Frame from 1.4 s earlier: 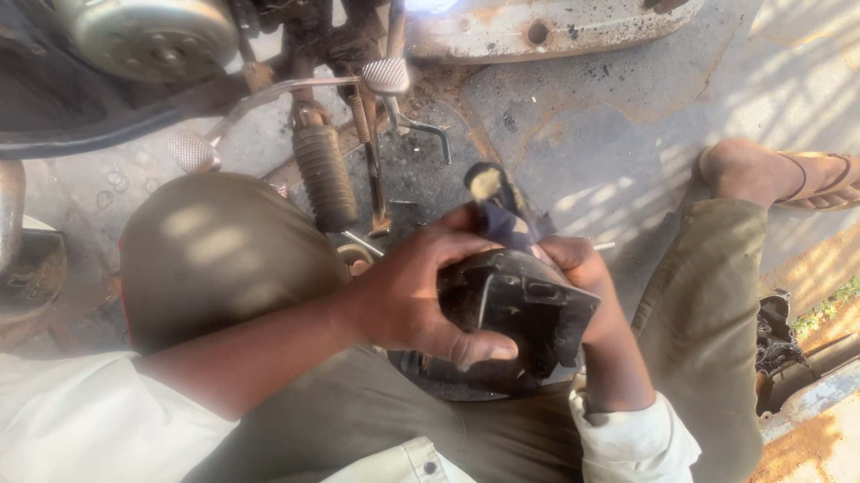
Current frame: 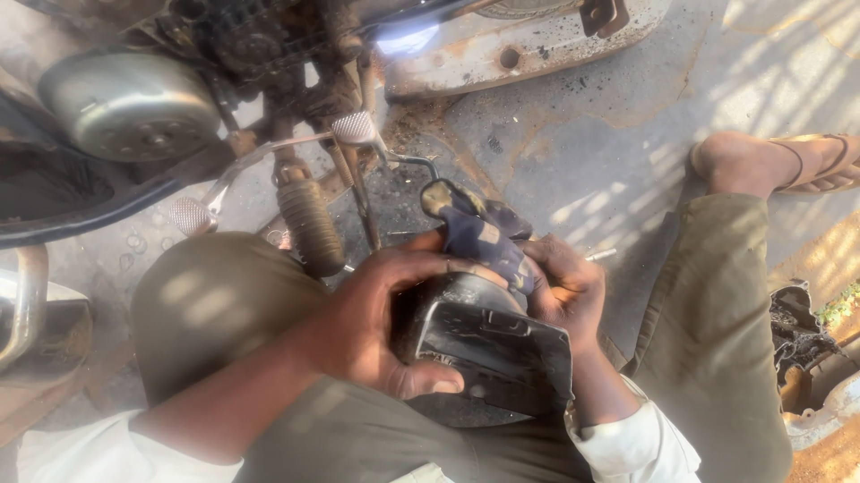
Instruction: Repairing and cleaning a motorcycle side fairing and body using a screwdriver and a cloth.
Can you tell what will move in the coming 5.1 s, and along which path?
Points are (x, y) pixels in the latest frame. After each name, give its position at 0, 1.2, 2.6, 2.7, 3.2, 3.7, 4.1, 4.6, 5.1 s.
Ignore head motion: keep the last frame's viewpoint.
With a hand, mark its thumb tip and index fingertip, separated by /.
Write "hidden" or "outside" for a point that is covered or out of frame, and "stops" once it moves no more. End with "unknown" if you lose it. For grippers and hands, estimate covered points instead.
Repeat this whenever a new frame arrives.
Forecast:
black plastic side fairing: (486, 346) (500, 387) (519, 320) (518, 315) (542, 279) (558, 275) (539, 285) (547, 289) (555, 265)
green-handled screwdriver: hidden (551, 329) (611, 378) (637, 437) (640, 369) (622, 364) (620, 355) (621, 359) (633, 368)
dark blue patterned cloth: (481, 239) (525, 300) (428, 147) stops
left hand: (452, 392)/(486, 286) (466, 446)/(525, 337) (427, 238)/(447, 235) (441, 239)/(462, 231) (432, 263)/(459, 228) (428, 268)/(470, 241) (406, 277)/(441, 225) (433, 297)/(462, 227) (469, 286)/(493, 236)
right hand: (519, 257)/(516, 246) (573, 341)/(563, 345) (631, 438)/(594, 390) (597, 437)/(571, 390) (539, 343)/(545, 327) (498, 332)/(503, 321) (495, 335)/(503, 326) (497, 352)/(500, 340) (490, 319)/(499, 311)

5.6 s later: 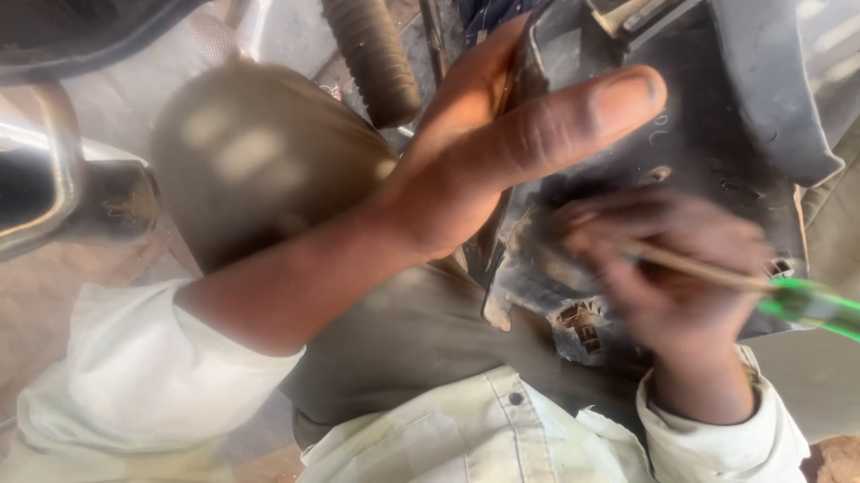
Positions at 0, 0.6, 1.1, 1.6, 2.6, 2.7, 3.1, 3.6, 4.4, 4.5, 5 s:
black plastic side fairing: (665, 168) (639, 170) (614, 182) (609, 178) (585, 180) (587, 178) (585, 170) (586, 179) (581, 181) (564, 182) (552, 188)
green-handled screwdriver: (755, 286) (743, 269) (716, 309) (713, 271) (707, 281) (698, 298) (684, 311) (718, 260) (688, 303) stops
left hand: (588, 131)/(610, 66) (604, 114)/(611, 78) (540, 151)/(596, 53) (559, 128)/(598, 60) (529, 124)/(559, 90) (538, 110)/(550, 98) (554, 89)/(543, 98) (508, 150)/(568, 44) (544, 114)/(549, 95) (525, 125)/(550, 81) (486, 138)/(542, 76)
right hand: (573, 237)/(583, 229) (563, 239)/(571, 236) (547, 249)/(560, 241) (552, 247)/(557, 239) (544, 230)/(560, 231) (541, 241)/(575, 223) (531, 235)/(548, 238) (549, 256)/(550, 247) (524, 257)/(533, 256) (530, 259)/(540, 260) (524, 255)/(527, 256)

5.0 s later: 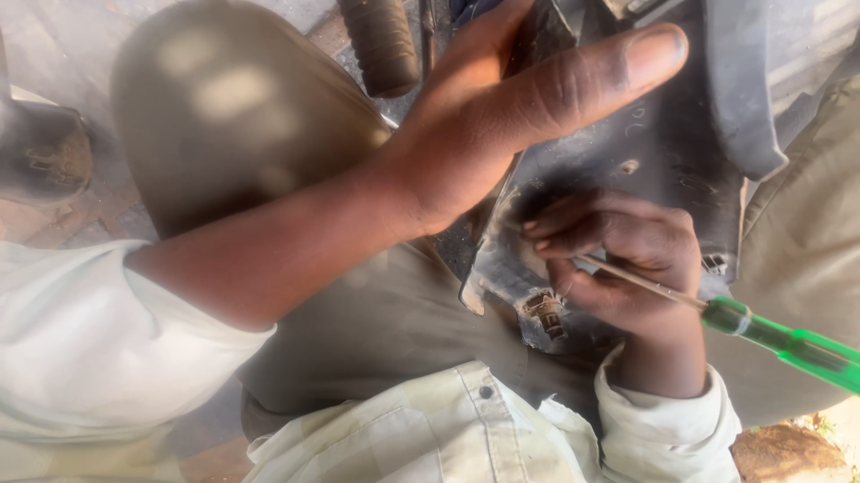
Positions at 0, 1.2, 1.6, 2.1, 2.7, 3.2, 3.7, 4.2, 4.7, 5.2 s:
black plastic side fairing: (629, 164) (621, 162) (621, 162) (561, 167) (591, 191) (644, 145) (650, 144) (630, 145) (610, 134) (597, 130)
green-handled screwdriver: (699, 305) (717, 283) (702, 291) (661, 356) (716, 339) (688, 340) (680, 364) (685, 369) (614, 408) (656, 386)
left hand: (601, 91)/(622, 55) (590, 103)/(568, 110) (599, 97)/(596, 80) (547, 61)/(575, 49) (544, 100)/(549, 99) (616, 112)/(593, 84) (637, 180)/(598, 107) (631, 188)/(591, 122) (605, 174)/(567, 132) (580, 166)/(554, 143)
right hand: (538, 245)/(543, 246) (557, 229)/(574, 225) (545, 230)/(562, 228) (611, 205)/(620, 220) (583, 302)/(596, 294) (571, 313)/(580, 303) (572, 319)/(575, 304) (571, 327)/(573, 310) (542, 338)/(542, 323) (561, 315)/(569, 311)

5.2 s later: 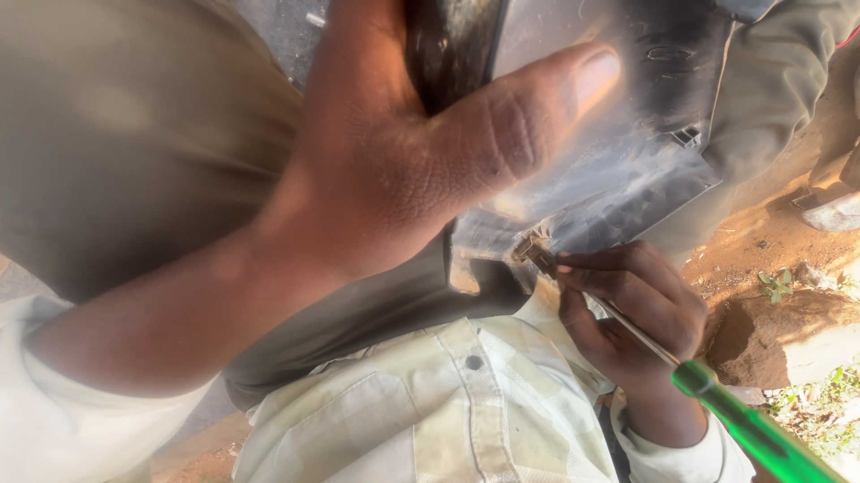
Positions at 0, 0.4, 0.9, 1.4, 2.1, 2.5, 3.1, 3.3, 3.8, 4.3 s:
black plastic side fairing: (585, 38) (594, 38) (594, 35) (602, 47) (597, 75) (642, 79) (708, 92) (718, 91) (718, 104) (702, 106)
green-handled screwdriver: (677, 365) (694, 353) (708, 330) (696, 335) (777, 246) (718, 242) (713, 248) (725, 250) stops
left hand: (548, 116)/(520, 65) (565, 121)/(517, 44) (569, 125)/(512, 44) (554, 129)/(516, 39) (604, 141)/(545, 38) (591, 146)/(538, 42) (591, 157)/outside (569, 165)/(572, 1) (570, 163)/(571, 9) (586, 156)/(572, 6)
right hand: (564, 275)/(572, 272) (573, 272)/(578, 266) (578, 270)/(580, 267) (574, 259)/(578, 256) (602, 244)/(609, 236) (556, 275)/(571, 254) (556, 264)/(574, 251) (557, 266)/(579, 252) (556, 270)/(577, 257) (563, 273)/(578, 258)

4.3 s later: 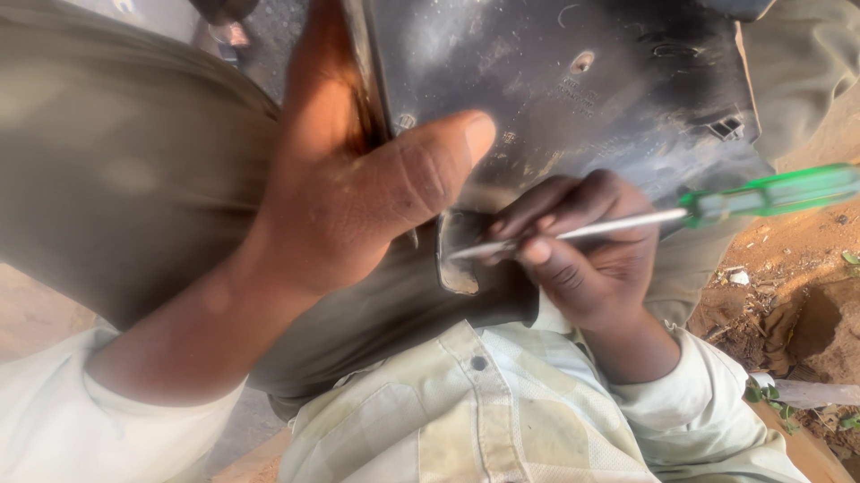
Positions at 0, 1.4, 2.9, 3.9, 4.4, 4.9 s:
black plastic side fairing: (567, 81) (523, 87) (498, 90) (478, 86) (630, 99) (626, 100)
green-handled screwdriver: (679, 212) (853, 267) (690, 260) (725, 256) (656, 318) (695, 314)
left hand: (467, 146)/(439, 20) (462, 161)/(430, 27) (478, 151)/outside (451, 164)/outside (465, 140)/(487, 34) (443, 154)/(470, 40)
right hand: (527, 255)/(539, 238) (681, 211)/(700, 211) (616, 153)/(624, 154) (643, 164)/(654, 157) (608, 215)/(628, 208) (655, 202)/(676, 191)

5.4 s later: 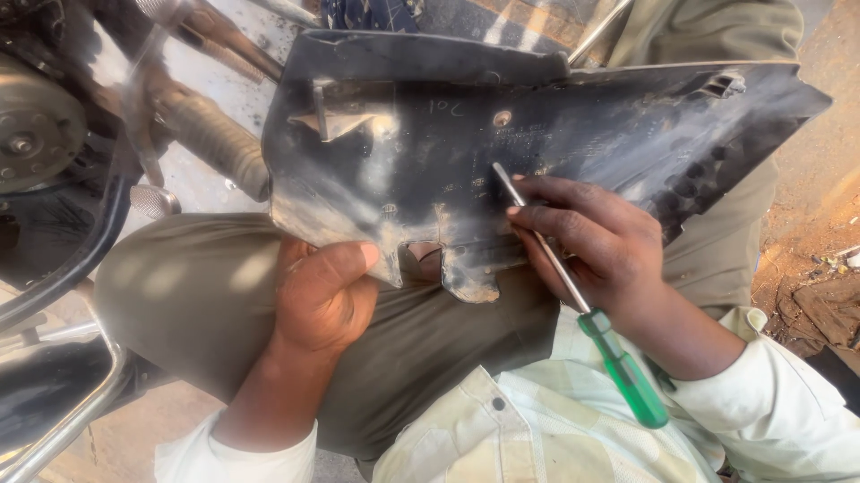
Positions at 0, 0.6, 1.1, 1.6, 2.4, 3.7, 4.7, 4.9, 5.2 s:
black plastic side fairing: (500, 150) (493, 149) (487, 147) (458, 146) (434, 160) (410, 176) (450, 200) (450, 204) (457, 201)
green-handled screwdriver: (585, 309) (600, 296) (582, 330) (588, 317) (569, 325) (524, 315) (526, 285) (528, 288) (567, 337)
left hand: (360, 255)/(355, 167) (360, 250)/(351, 163) (348, 254)/(340, 156) (335, 255)/(327, 170) (331, 269)/(316, 172) (346, 253)/(353, 206) (388, 252)/(371, 171) (385, 256)/(369, 176) (386, 275)/(379, 182)
right hand: (518, 221)/(520, 209) (533, 207)/(534, 196) (521, 256)/(518, 245) (535, 235)/(531, 226) (515, 232)/(512, 236) (500, 241)/(494, 237) (500, 248)/(508, 253) (502, 250)/(507, 254) (523, 255)/(524, 251)

